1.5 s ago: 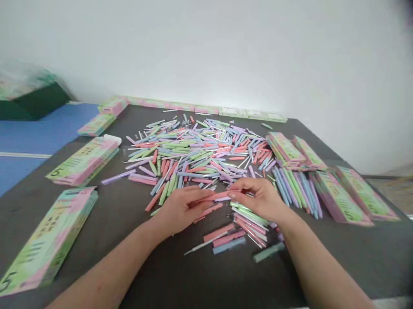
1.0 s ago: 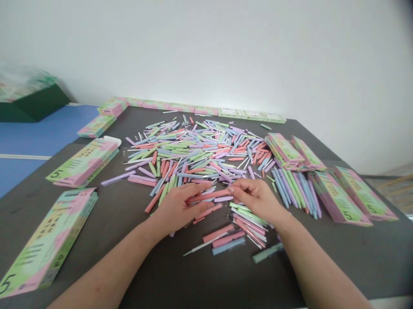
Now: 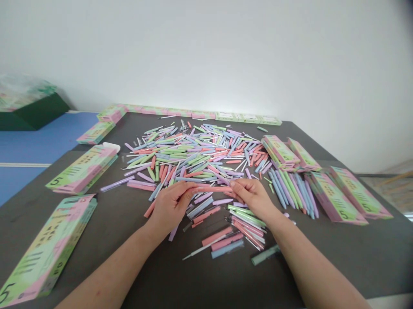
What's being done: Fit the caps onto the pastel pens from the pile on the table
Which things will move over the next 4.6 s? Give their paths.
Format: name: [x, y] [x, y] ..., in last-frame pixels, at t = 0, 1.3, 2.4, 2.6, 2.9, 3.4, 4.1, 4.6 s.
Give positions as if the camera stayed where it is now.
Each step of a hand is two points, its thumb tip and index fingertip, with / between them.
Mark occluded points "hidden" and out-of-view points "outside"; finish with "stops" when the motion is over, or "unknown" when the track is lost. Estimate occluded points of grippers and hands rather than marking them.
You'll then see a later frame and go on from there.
pink pen: [212, 189] [291, 186] [291, 189] stops
pink pen barrel: hidden hidden hidden hidden hidden [225, 192] [195, 191] [195, 192]
left hand: [194, 190]/[199, 187] [190, 189]/[190, 179] [190, 190]/[192, 179] [191, 191]/[193, 180] [192, 191]/[194, 180] [198, 194]/[199, 183] [202, 197]/[199, 188] [203, 198]/[200, 187]
right hand: [230, 183]/[236, 199] [285, 180]/[292, 184] [229, 190]/[228, 191] [227, 193]/[230, 193] [228, 192]/[233, 195] [221, 184]/[223, 188] [249, 165]/[245, 160] [262, 172]/[260, 174]

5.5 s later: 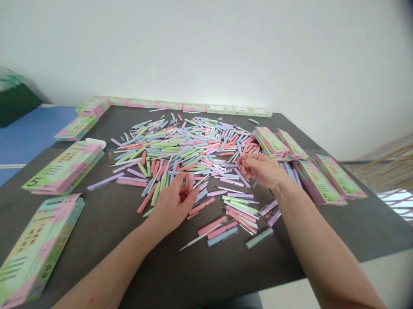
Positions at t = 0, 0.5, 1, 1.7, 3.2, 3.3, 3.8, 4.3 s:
pink pen barrel: [189, 185] [190, 185] [195, 187] [187, 187] [178, 188] [178, 189] [182, 191] [181, 191]
left hand: [197, 191]/[193, 180] [198, 190]/[194, 183] [199, 192]/[200, 189] [195, 189]/[197, 189] [198, 186]/[198, 185] [198, 186]/[197, 185] [199, 190]/[199, 189] [199, 190]/[199, 188]
right hand: [242, 165]/[239, 166] [258, 178]/[254, 179] [256, 184]/[257, 188] [204, 189]/[202, 192] [215, 184]/[217, 180] [213, 186]/[216, 182] [208, 189]/[210, 187] [208, 190]/[205, 186]

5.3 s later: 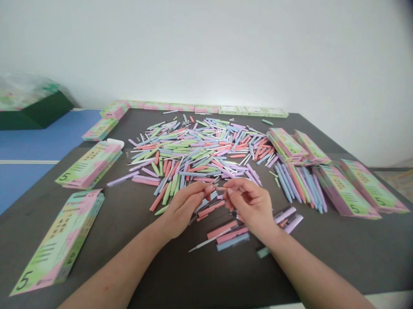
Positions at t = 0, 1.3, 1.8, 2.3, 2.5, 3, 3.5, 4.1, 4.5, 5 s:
pink pen barrel: [204, 190] [201, 183] [213, 186] [215, 186] [215, 186] [216, 188] [210, 187] [200, 184] stops
small pink pen tip: [221, 189] [223, 188] [228, 185] [229, 183] [229, 183] [228, 182] hidden hidden hidden hidden
left hand: [207, 191]/[213, 201] [199, 179]/[189, 178] [209, 188]/[212, 182] [212, 189]/[212, 184] [212, 190]/[211, 186] [214, 194]/[214, 192] [212, 193]/[213, 192] [201, 191]/[203, 191] stops
right hand: [228, 191]/[225, 188] [226, 188]/[225, 189] [230, 183]/[226, 184] [233, 182]/[226, 182] [233, 181]/[229, 183] [230, 183]/[222, 181] [240, 166]/[235, 166] [245, 162]/[239, 162] [242, 163]/[239, 165] [240, 165]/[237, 163]

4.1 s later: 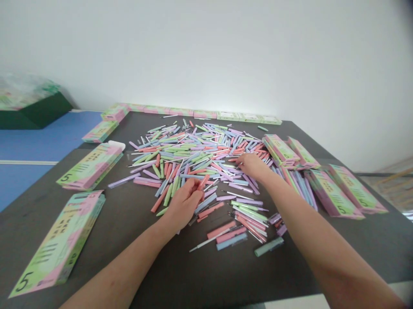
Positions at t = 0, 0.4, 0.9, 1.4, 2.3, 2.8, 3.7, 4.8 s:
pink pen barrel: [201, 185] [201, 185] [201, 185] [199, 184] [176, 175] [172, 174] stops
white pen refill: hidden hidden hidden [231, 165] [196, 176] stops
left hand: [202, 192]/[204, 192] [202, 192]/[204, 191] [202, 192]/[204, 191] [207, 190]/[206, 187] [190, 174]/[185, 182] [189, 173]/[184, 181] stops
right hand: [242, 166]/[236, 165] [240, 167]/[237, 169] [238, 169]/[235, 167] [234, 165]/[232, 167] [224, 183]/[212, 181] [240, 176]/[231, 173] [218, 178]/[216, 180] [224, 175]/[223, 173]

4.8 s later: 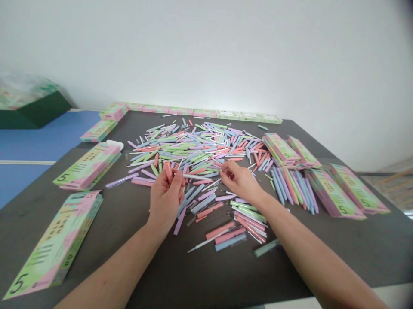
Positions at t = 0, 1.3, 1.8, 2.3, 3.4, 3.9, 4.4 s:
pink pen barrel: [168, 173] [168, 173] [168, 173] [173, 175] [199, 187] [203, 187] [202, 192]
white pen refill: [193, 177] [195, 177] [196, 178] [200, 181] [229, 173] [227, 179] [221, 186]
left hand: [185, 172]/[181, 180] [185, 172]/[182, 178] [185, 172]/[182, 178] [191, 176]/[186, 180] [204, 187]/[208, 192] [204, 190]/[210, 185] [210, 194]/[213, 188]
right hand: [223, 175]/[222, 173] [223, 186]/[222, 185] [223, 186]/[221, 185] [220, 188]/[218, 184] [246, 167]/[243, 168] [240, 173]/[239, 172] [229, 182]/[226, 181]

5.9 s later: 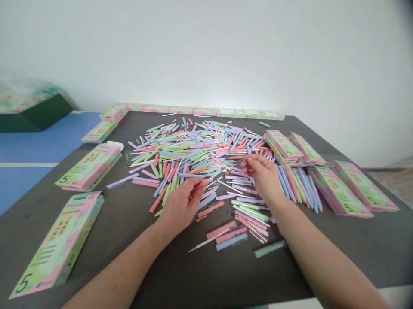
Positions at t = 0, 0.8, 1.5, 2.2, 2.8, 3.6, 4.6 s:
pink pen barrel: [200, 186] [198, 185] [200, 186] [202, 188] [202, 190] [207, 192] [208, 193]
pink pen cap: [236, 158] [234, 157] [244, 163] [247, 166] [230, 178] [230, 184] [227, 187]
left hand: [203, 188]/[203, 185] [201, 187]/[201, 183] [203, 189]/[203, 185] [205, 193]/[207, 187] [206, 195]/[209, 188] stops
right hand: [246, 160]/[242, 160] [234, 157]/[234, 159] [244, 165]/[249, 155] [249, 169]/[252, 161] [230, 181]/[234, 175] [224, 189]/[230, 186] [226, 187]/[229, 195]

